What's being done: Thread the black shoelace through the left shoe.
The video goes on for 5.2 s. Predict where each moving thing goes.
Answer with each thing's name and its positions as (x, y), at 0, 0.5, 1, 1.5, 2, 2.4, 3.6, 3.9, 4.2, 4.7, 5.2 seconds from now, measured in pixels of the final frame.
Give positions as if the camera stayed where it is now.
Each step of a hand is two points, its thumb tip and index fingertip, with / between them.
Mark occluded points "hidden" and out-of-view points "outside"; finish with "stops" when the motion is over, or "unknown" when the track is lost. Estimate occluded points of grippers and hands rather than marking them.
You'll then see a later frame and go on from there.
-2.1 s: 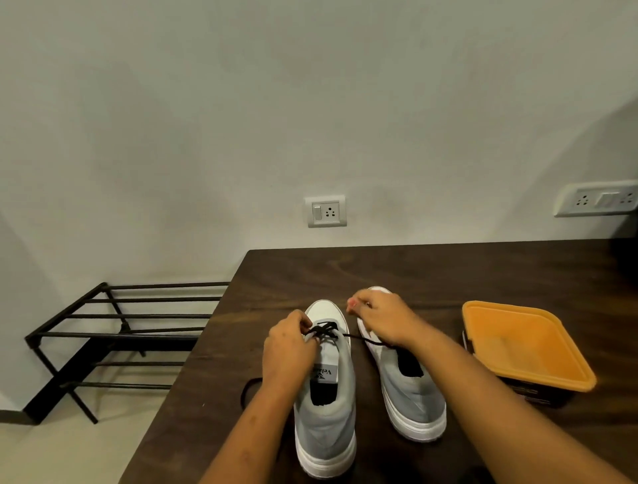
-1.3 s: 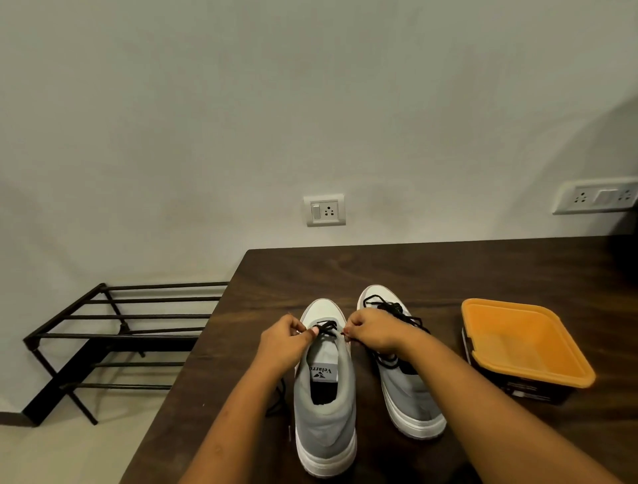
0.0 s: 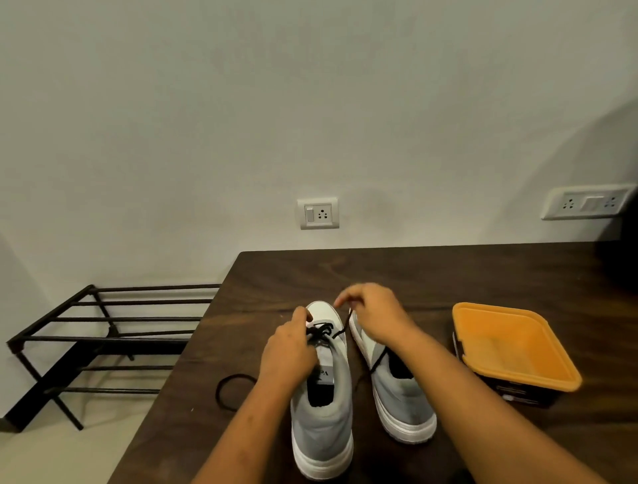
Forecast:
grey sneaker with white sole: (323, 392) (319, 392) (310, 393) (306, 393) (310, 360) (310, 360) (310, 360) (308, 393) stops
black shoelace: (325, 332) (326, 334) (323, 331) (323, 332) (327, 323) (325, 339) (326, 337) (323, 333) (314, 332) (297, 335) (290, 344)
left hand: (307, 339)/(310, 322) (302, 336)/(316, 335) (337, 331)/(320, 342) (323, 347)/(311, 358) (328, 294)/(341, 297) (384, 406)/(388, 408) (381, 387)/(361, 409) (307, 339)/(297, 326) (291, 340)/(290, 349) (286, 343)/(289, 349) (285, 348)/(293, 350)
right hand: (352, 302)/(333, 308) (337, 337)/(352, 337) (354, 304)/(341, 309) (339, 300)/(333, 305) (345, 287)/(337, 277) (391, 248)/(388, 265) (417, 295)/(399, 282) (367, 288)/(352, 279) (327, 335)/(328, 335) (303, 338)/(298, 340) (300, 337)/(296, 343)

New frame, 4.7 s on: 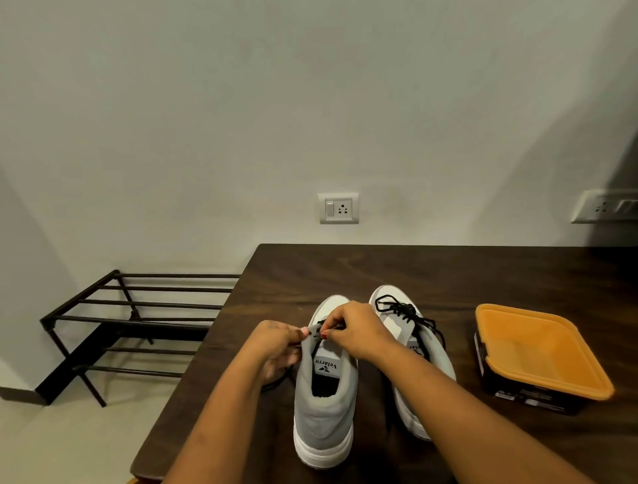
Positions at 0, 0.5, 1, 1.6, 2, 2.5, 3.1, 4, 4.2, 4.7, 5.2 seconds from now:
black shoelace: (318, 328) (311, 337) (311, 334) (319, 332) (303, 329) (312, 332) (315, 331) (274, 332) (292, 329) (310, 327) (334, 321)
left hand: (308, 335)/(311, 341) (306, 341)/(314, 342) (297, 329)/(303, 329) (313, 327)/(310, 338) (205, 278)/(203, 275) (307, 332)/(301, 341) (296, 354)/(296, 358) (283, 286)/(288, 276) (276, 286)/(279, 272) (256, 334)/(237, 314) (329, 313)/(336, 315)
right hand: (324, 331)/(319, 333) (321, 330)/(317, 336) (318, 343)/(305, 325) (318, 342)/(312, 327) (322, 351)/(312, 328) (332, 345)/(325, 320) (335, 342)/(331, 322) (279, 345)/(286, 346) (284, 333)/(284, 349) (349, 306)/(336, 313) (338, 312)/(343, 314)

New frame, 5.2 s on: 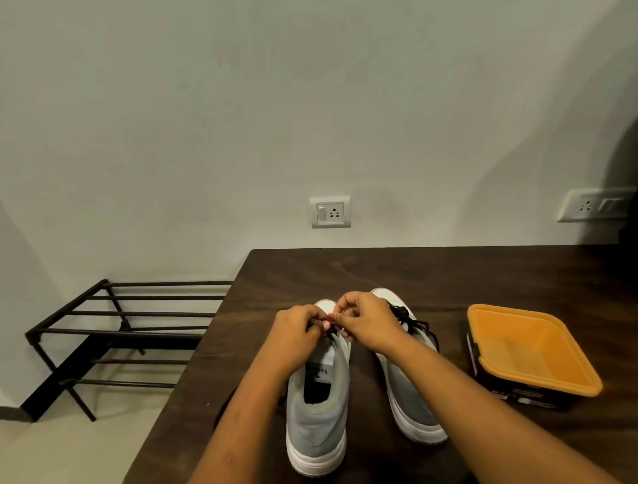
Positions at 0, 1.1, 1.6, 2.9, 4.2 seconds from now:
black shoelace: (328, 325) (333, 334) (333, 332) (333, 330) (344, 334)
left hand: (323, 318)/(330, 319) (327, 331)/(331, 328) (333, 335)/(336, 333) (336, 336)/(339, 339) (321, 327)/(327, 320)
right hand: (331, 317)/(336, 319) (332, 339)/(342, 347) (334, 339)/(343, 343) (336, 338)/(342, 337) (375, 316)/(373, 315)

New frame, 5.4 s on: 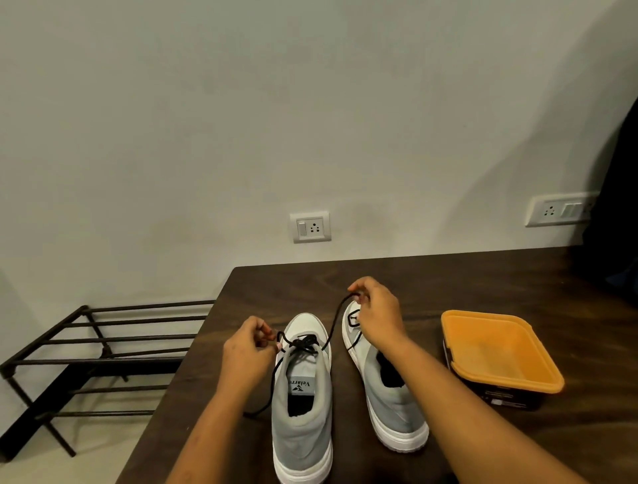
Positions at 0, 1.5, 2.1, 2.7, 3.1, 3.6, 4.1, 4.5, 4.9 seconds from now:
black shoelace: (305, 344) (300, 346) (296, 346) (295, 349) (297, 353) (298, 354) (294, 346) (277, 334) (268, 334)
left hand: (278, 346)/(271, 338) (276, 352)/(281, 359) (251, 360)/(283, 358) (288, 352)/(284, 360) (273, 364)/(294, 364) (262, 355)/(268, 356) (294, 317)/(294, 317) (254, 294)/(264, 295) (165, 321)/(162, 309)
right hand: (370, 298)/(348, 290) (309, 369)/(321, 356) (354, 347)/(336, 359) (299, 356)/(304, 364) (327, 351)/(308, 361) (337, 343)/(335, 352) (294, 304)/(268, 289) (271, 347)/(272, 334) (281, 339)/(298, 353)

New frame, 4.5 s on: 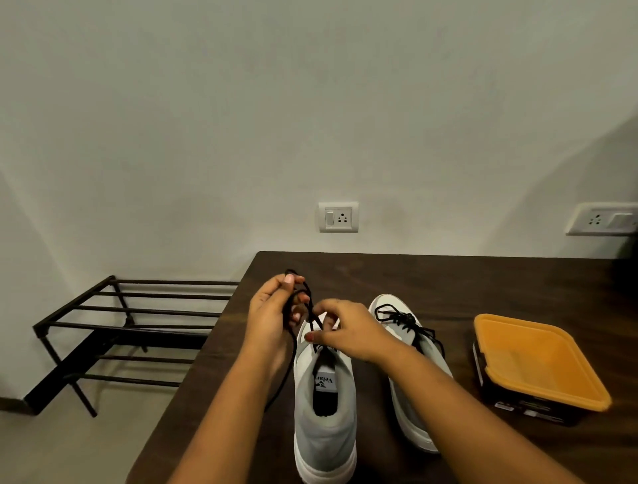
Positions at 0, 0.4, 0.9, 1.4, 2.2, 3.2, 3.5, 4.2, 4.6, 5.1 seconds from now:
black shoelace: (312, 320) (300, 319) (312, 308) (325, 318) (318, 330) (317, 331) (314, 330) (316, 332) (315, 333) (327, 329)
left hand: (291, 278)/(302, 279) (201, 297)/(198, 285) (272, 309)/(256, 292) (336, 332)/(345, 336) (334, 331)/(337, 324) (303, 315)/(303, 317) (291, 312)/(297, 311) (282, 303)/(285, 304) (272, 325)/(271, 328) (312, 334)/(327, 323)
right hand: (304, 333)/(305, 319) (313, 326)/(331, 341) (327, 302)/(332, 317) (320, 281)/(312, 284) (324, 311)/(313, 308) (324, 337)/(322, 336) (321, 316)/(320, 309) (356, 329)/(349, 324) (332, 329)/(327, 331) (358, 302)/(343, 307)

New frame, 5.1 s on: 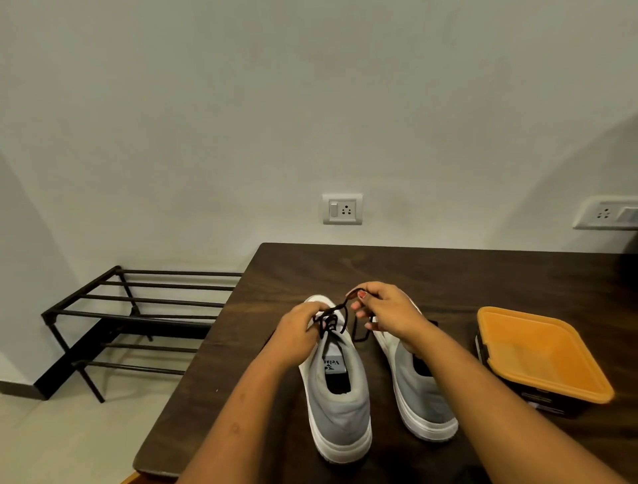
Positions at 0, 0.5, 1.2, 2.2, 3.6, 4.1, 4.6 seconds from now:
black shoelace: (330, 319) (327, 325) (331, 325) (327, 330) (335, 329) stops
left hand: (315, 324)/(331, 314) (290, 340)/(296, 349) (314, 330)/(323, 328) (302, 327)/(308, 333) (327, 305)/(325, 306) (319, 300)/(317, 307) (323, 298)/(319, 309)
right hand: (361, 293)/(347, 297) (379, 319)/(373, 325) (336, 327)/(334, 322) (365, 335)/(340, 338) (334, 316)/(327, 297) (336, 316)/(324, 301) (337, 328)/(331, 334)

